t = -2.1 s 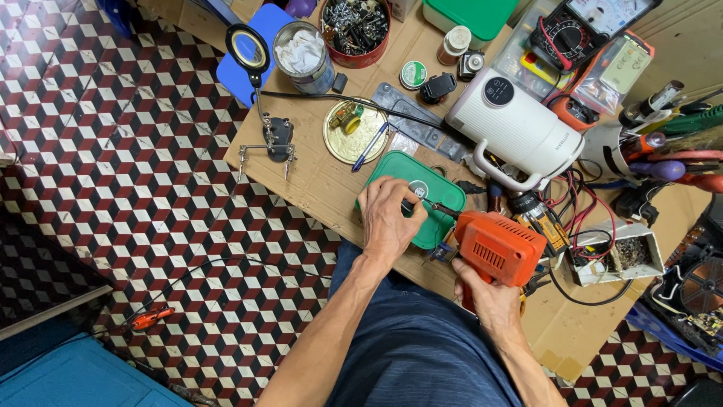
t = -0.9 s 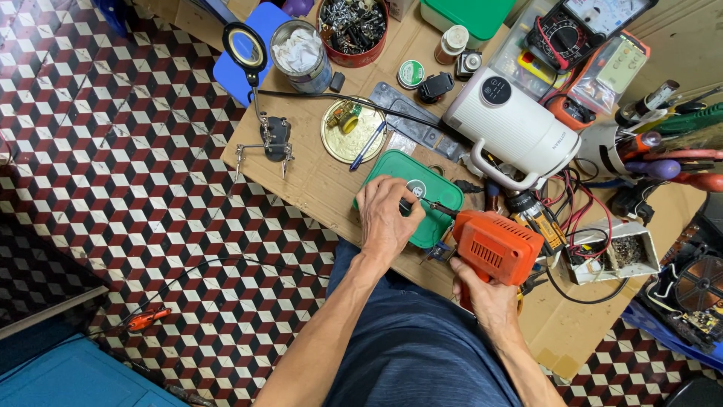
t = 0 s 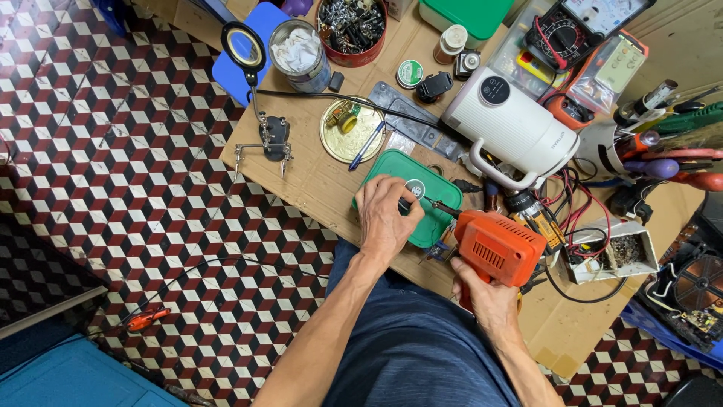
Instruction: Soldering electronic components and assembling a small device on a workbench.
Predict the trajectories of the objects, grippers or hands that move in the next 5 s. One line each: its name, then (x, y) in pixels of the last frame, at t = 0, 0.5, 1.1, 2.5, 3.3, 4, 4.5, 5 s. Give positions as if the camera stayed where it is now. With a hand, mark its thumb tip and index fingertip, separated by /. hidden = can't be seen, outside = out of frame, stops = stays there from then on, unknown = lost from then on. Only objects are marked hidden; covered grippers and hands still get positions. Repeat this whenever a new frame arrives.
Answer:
orange soldering gun: (497, 248) (494, 248) (492, 247) (494, 248) (526, 265) (671, 336) (653, 314) (674, 336)
right hand: (456, 261)/(459, 261) (455, 262)/(458, 263) (454, 262)/(456, 262) (454, 262)/(458, 262) (478, 273)/(484, 269) (622, 319)/(625, 320) (608, 301)/(605, 305) (616, 318)/(622, 317)

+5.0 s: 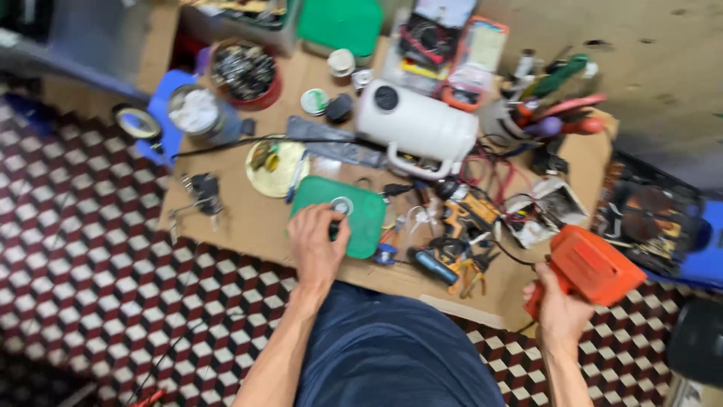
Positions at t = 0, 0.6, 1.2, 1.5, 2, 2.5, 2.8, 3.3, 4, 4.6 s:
orange soldering gun: (590, 267) (427, 242) (420, 242) stops
right hand: (541, 266)/(548, 263) (399, 269)/(405, 267) (392, 267)/(397, 270) stops

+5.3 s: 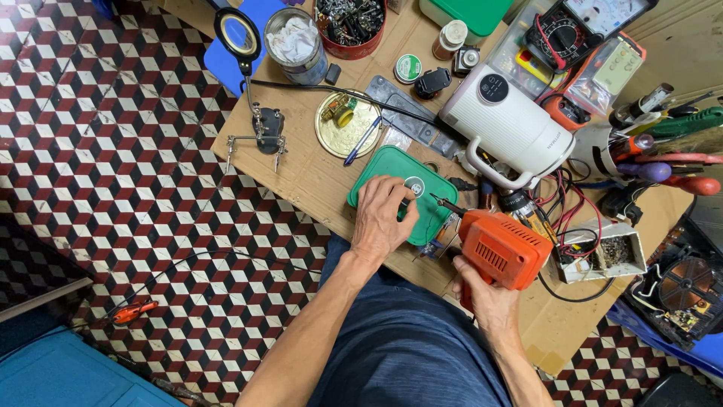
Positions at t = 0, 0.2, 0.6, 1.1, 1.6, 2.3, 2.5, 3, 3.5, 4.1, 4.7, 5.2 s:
orange soldering gun: (502, 249) (503, 249) (506, 249) (503, 249) (499, 247) (497, 246) (514, 250) (515, 262) (509, 259) (509, 250) (498, 246) (496, 244)
right hand: (459, 261)/(463, 262) (459, 261)/(464, 260) (463, 261)/(466, 260) (460, 261)/(464, 261) (457, 259)/(461, 258) (457, 261)/(456, 258) (484, 261)/(472, 250) (511, 259)/(490, 253) (509, 254)/(487, 247) (481, 259)/(469, 250) (457, 260)/(455, 262) (455, 259)/(459, 257)

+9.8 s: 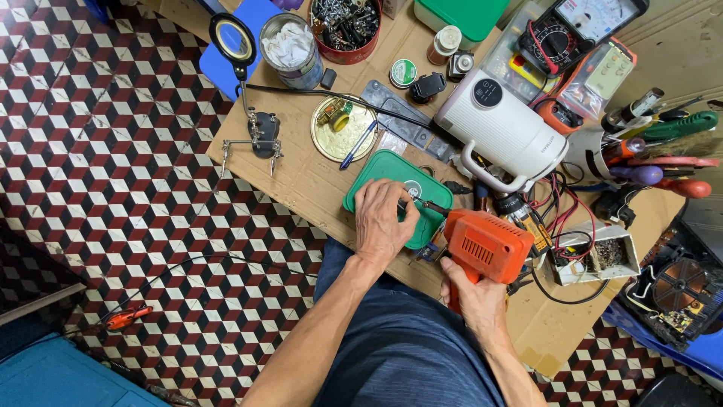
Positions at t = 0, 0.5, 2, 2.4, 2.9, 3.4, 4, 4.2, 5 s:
orange soldering gun: (486, 246) (487, 247) (508, 253) (527, 269) (534, 331) (559, 337) (610, 336) stops
small black device housing: (401, 210) (402, 210) (401, 210) (402, 210) (406, 207) (409, 207) stops
left hand: (408, 202)/(404, 198) (408, 202)/(404, 198) (408, 202)/(405, 198) (409, 202)/(406, 197) (418, 204)/(416, 198) (420, 201)/(417, 197) (424, 201)/(420, 194) stops
right hand: (446, 262)/(451, 259) (447, 261)/(452, 259) (463, 264)/(461, 267) (476, 277)/(482, 274) (510, 337)/(546, 338) (527, 341)/(559, 360) (509, 272)/(517, 258) (472, 203)/(472, 187) (432, 208)/(428, 184)

